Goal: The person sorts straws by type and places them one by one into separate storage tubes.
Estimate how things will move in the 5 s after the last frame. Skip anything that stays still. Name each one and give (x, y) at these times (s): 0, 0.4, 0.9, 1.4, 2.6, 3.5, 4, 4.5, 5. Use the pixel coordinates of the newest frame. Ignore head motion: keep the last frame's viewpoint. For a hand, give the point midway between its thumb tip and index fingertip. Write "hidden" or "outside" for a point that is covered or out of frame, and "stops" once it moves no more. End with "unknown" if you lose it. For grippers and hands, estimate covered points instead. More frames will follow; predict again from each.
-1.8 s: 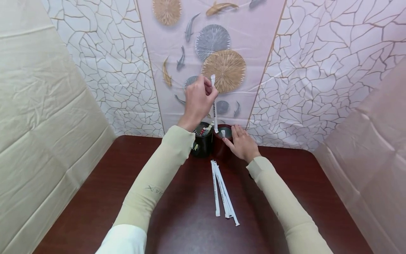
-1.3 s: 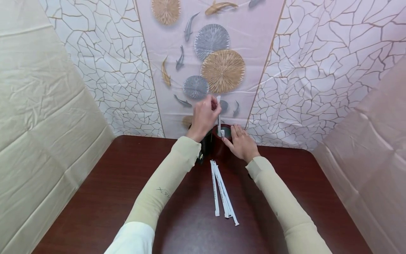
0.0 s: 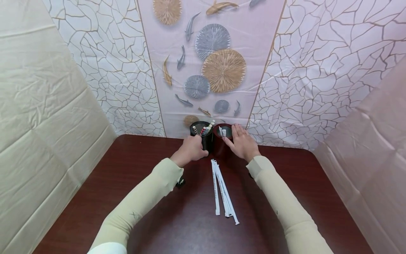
white paper-wrapped straw: (216, 187) (216, 187) (216, 187) (213, 185) (204, 181) (192, 168) (189, 146) (202, 119) (212, 102)
left hand: (208, 152) (213, 164) (217, 170) (216, 168) (209, 162) (198, 148) (195, 129) (204, 108) (215, 91)

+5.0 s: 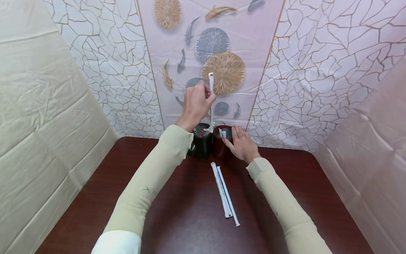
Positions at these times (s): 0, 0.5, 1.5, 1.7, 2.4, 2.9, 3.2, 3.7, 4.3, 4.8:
white paper-wrapped straw: (212, 104) (218, 109) (221, 133) (221, 133) hidden hidden hidden hidden hidden hidden
left hand: (214, 93) (220, 97) (216, 114) (213, 120) (213, 153) (214, 165) (215, 169) stops

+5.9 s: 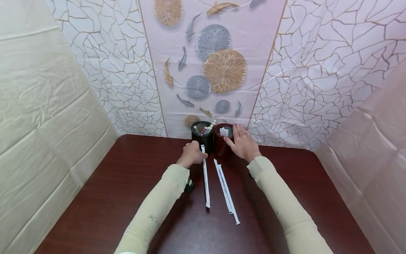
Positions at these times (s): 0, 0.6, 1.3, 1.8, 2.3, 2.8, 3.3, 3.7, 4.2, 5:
white paper-wrapped straw: (206, 176) (203, 161) (206, 126) (214, 99) (220, 111) (221, 126) (224, 131) (224, 131) (224, 131) hidden
left hand: (208, 154) (205, 139) (207, 109) (216, 84) (222, 96) (223, 112) (219, 110) (213, 118) (213, 139) (218, 164)

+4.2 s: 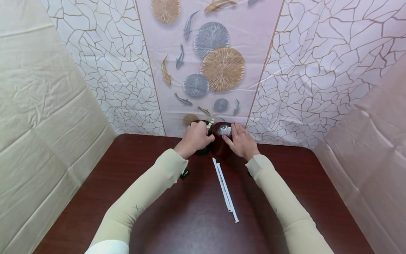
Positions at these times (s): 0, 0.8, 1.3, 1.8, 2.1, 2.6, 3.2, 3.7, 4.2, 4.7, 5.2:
white paper-wrapped straw: (222, 185) (222, 185) (222, 185) (222, 185) (219, 184) (217, 184) (213, 182) (206, 178) (200, 172) (199, 156) (202, 134)
left hand: (212, 137) (217, 163) (219, 166) (220, 166) (220, 166) (219, 165) (214, 162) (208, 159) (203, 152) (201, 139) (206, 117)

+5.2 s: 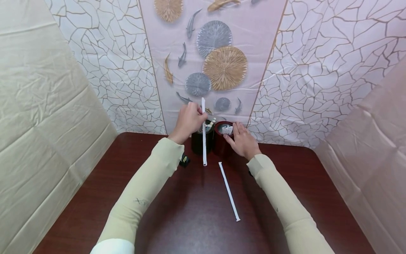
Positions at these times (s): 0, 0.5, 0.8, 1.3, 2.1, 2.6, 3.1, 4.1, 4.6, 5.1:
white paper-wrapped straw: (204, 133) (208, 114) (212, 104) (218, 102) (221, 120) (219, 126) stops
left hand: (208, 116) (212, 98) (216, 89) (222, 88) (225, 106) (223, 106) (218, 112) (224, 159) (225, 169) (227, 170)

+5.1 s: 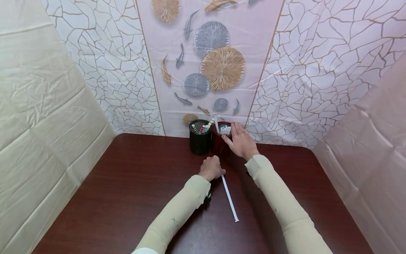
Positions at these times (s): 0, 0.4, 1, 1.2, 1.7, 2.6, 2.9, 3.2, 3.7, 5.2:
white paper-wrapped straw: (228, 192) (225, 191) (222, 187) (219, 185) (212, 175) (210, 144) (212, 127) (215, 104) (222, 92) (230, 124)
left hand: (225, 171) (225, 170) (222, 167) (220, 164) (213, 152) (213, 124) (216, 110) (219, 87) (226, 77) (209, 114)

